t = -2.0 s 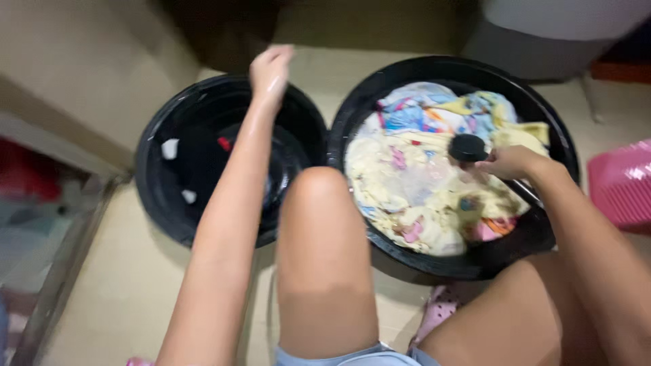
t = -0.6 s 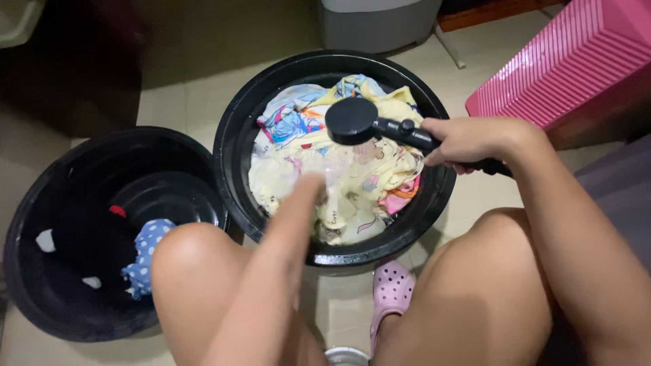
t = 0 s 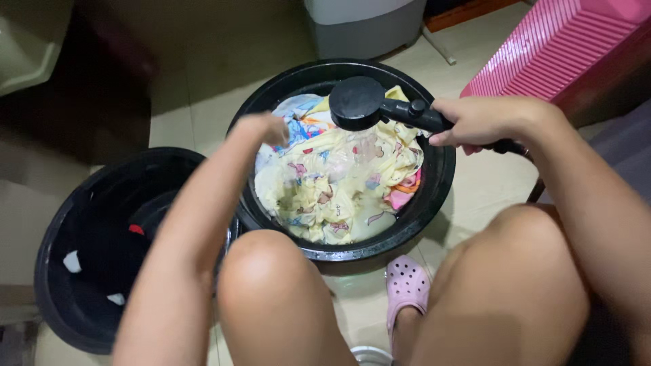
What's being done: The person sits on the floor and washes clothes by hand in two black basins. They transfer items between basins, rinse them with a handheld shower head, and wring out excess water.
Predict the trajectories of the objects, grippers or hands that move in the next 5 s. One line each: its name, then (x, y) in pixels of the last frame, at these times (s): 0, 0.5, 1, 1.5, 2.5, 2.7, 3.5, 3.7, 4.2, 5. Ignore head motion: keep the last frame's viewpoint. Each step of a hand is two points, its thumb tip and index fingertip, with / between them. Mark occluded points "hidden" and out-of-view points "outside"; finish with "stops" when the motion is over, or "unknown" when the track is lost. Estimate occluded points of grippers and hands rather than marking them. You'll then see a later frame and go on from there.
black handheld shower head: (387, 109) (340, 79) (322, 62) (311, 38) (337, 37) (347, 37) (388, 42) (388, 38) (370, 63) (379, 95)
pale yellow cartoon-print garment: (336, 193) (336, 193) (336, 193) (336, 193) (369, 177) (370, 179) (364, 173) (370, 173) (364, 173) (357, 178)
pink, blue and white printed garment: (303, 122) (296, 113) (291, 123) (293, 160) (286, 106) stops
left hand: (286, 148)/(288, 141) (310, 140)/(309, 124) (301, 143)/(282, 139) (305, 187)/(295, 192) (340, 190)/(345, 155) (347, 180)/(343, 171) (341, 154)/(337, 133) (355, 168)/(339, 136) (363, 225)/(369, 207) (305, 212)/(314, 185)
right hand: (428, 141)/(437, 132) (387, 138)/(391, 122) (371, 127)/(376, 119) (365, 103)/(372, 102) (386, 102)/(398, 106) (394, 102)/(406, 106) (420, 97)/(435, 101) (424, 99)/(431, 91) (401, 98)/(405, 78) (400, 162)/(406, 149)

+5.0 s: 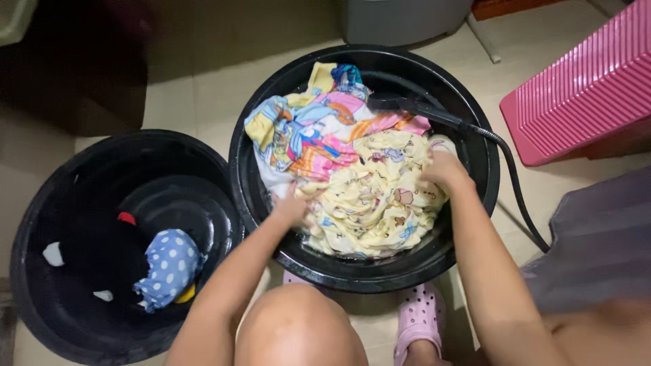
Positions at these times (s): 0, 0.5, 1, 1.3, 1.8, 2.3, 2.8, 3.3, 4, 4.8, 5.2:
pale yellow cartoon-print garment: (371, 198) (349, 208) (348, 216) (366, 211) (382, 214) (355, 219) (358, 219) (353, 217) (360, 186) (349, 218) (339, 225)
left hand: (311, 232)/(323, 201) (292, 194)/(311, 180) (322, 211)/(324, 202) (348, 216)/(350, 208) (312, 189)/(306, 173) (331, 252)/(352, 216) (348, 235)/(359, 207) (347, 200)/(343, 189) (339, 181)/(365, 192) (306, 207)/(299, 187) (308, 252)/(318, 208)
right hand: (420, 185)/(428, 170) (382, 254)/(385, 245) (386, 205)/(390, 203) (391, 170)/(383, 171) (487, 197)/(486, 174) (373, 235)/(378, 213) (365, 240)/(371, 234) (364, 195)/(369, 201) (375, 129)/(351, 119) (410, 177)/(432, 168) (366, 227)/(366, 209)

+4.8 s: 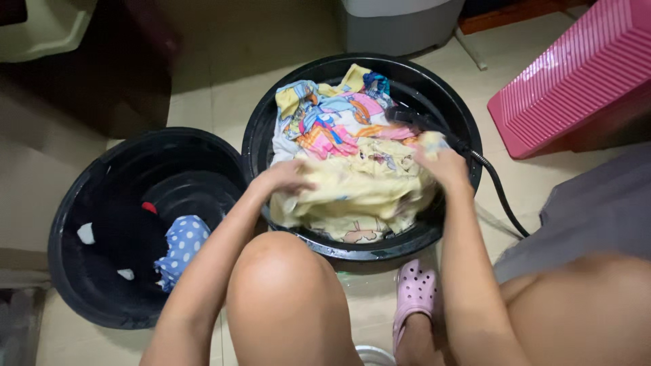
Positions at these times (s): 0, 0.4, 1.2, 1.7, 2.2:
pale yellow cartoon-print garment: (356, 188) (345, 206) (348, 208) (367, 192) (368, 143)
left hand: (315, 187)/(308, 172) (316, 233)/(325, 194) (281, 197)/(297, 181) (346, 193)/(348, 171) (314, 139)/(310, 130)
right hand: (410, 159)/(430, 152) (369, 213)/(370, 197) (378, 219)/(380, 198) (356, 182)/(359, 177) (425, 78)/(424, 62)

